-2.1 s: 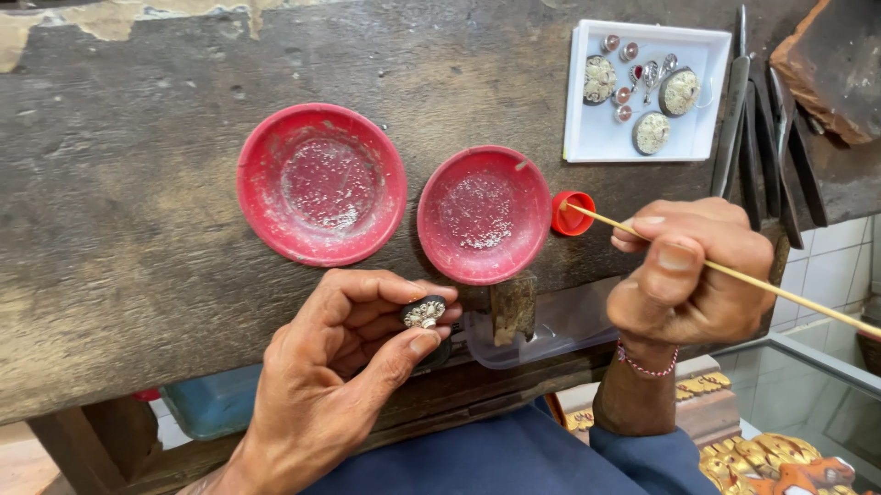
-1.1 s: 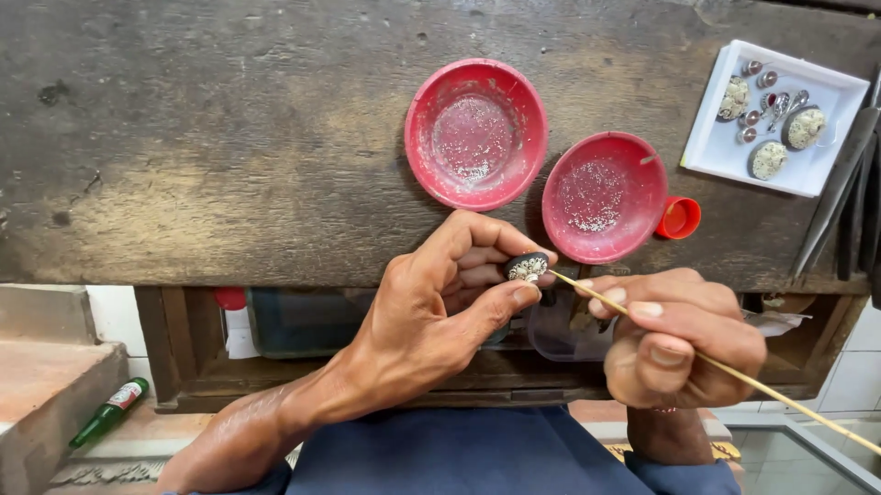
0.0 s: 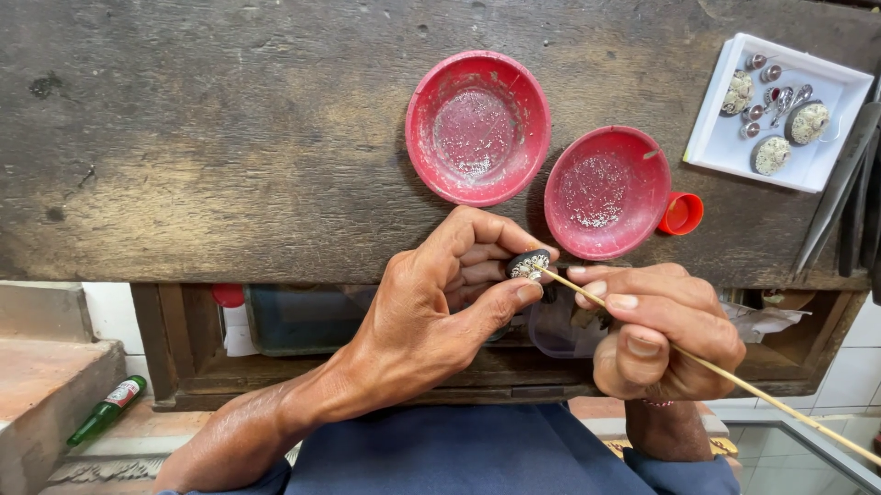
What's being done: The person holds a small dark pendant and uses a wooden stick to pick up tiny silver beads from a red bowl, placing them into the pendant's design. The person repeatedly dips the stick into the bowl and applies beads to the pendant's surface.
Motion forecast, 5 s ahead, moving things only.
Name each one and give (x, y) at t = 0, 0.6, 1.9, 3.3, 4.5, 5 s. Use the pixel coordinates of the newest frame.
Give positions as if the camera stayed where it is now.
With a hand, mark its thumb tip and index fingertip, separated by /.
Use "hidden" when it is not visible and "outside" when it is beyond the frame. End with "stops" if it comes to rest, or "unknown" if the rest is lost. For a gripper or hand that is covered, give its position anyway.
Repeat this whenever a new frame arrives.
thin wooden stick: (714, 367) (713, 380) (755, 302) (756, 287) (755, 279) (755, 280)
right hand: (652, 329)/(623, 304) (645, 335)/(624, 311) (706, 265)/(682, 257) (705, 248)/(680, 250) stops

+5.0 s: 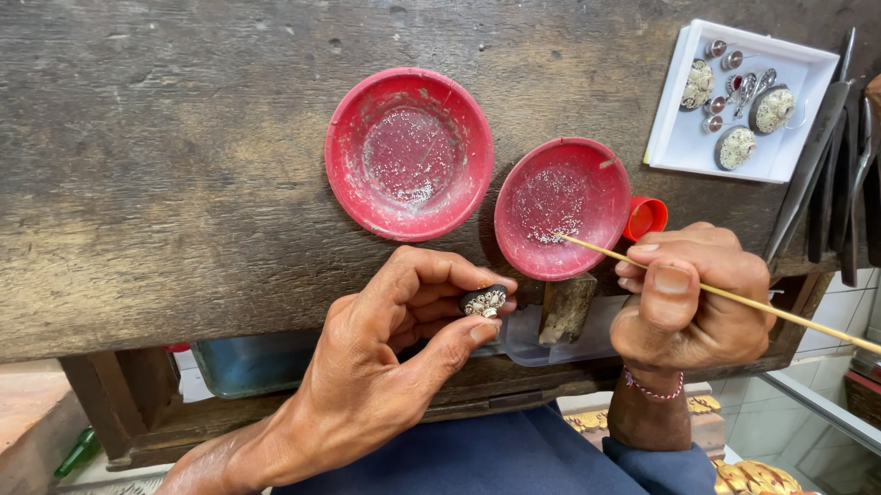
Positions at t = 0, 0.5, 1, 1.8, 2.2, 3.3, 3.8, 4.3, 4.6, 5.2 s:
dark oval pendant with silver design: (485, 301) (485, 302) (483, 303) (481, 310) (481, 308) (483, 309) (485, 317) stops
thin wooden stick: (723, 293) (722, 292) (702, 332) (681, 357) (679, 352) (679, 350) (753, 390) (777, 351) (782, 360) (772, 358)
left hand: (488, 331)/(483, 285) (488, 332)/(484, 286) (490, 333)/(481, 292) (490, 338)/(480, 294) (488, 336)/(480, 294) (490, 335)/(483, 294) (489, 342)/(494, 298) stops
right hand: (675, 262)/(649, 259) (671, 258)/(647, 257) (683, 318)/(656, 300) (636, 341)/(612, 319) (629, 334)/(603, 311) (631, 333)/(608, 312) (757, 381)/(730, 328) (748, 316)/(737, 272) (756, 330)/(771, 304) (805, 405)/(795, 326)

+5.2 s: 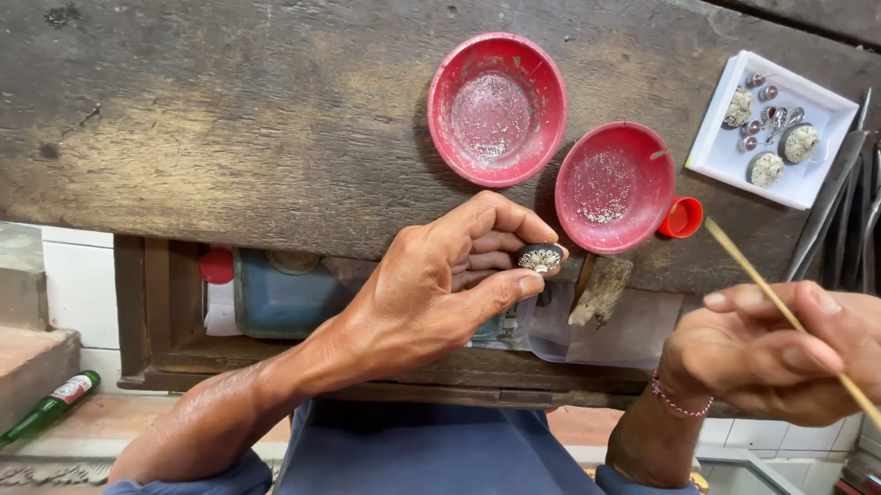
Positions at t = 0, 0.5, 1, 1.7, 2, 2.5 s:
thin wooden stick: (798, 326) (792, 340) (759, 316) (736, 313) (714, 316) (712, 317)
right hand: (831, 359)/(819, 304) (780, 318)/(769, 287) (763, 313)/(780, 297) (717, 300)/(715, 290) (667, 298)/(658, 287) (653, 292)/(644, 284)

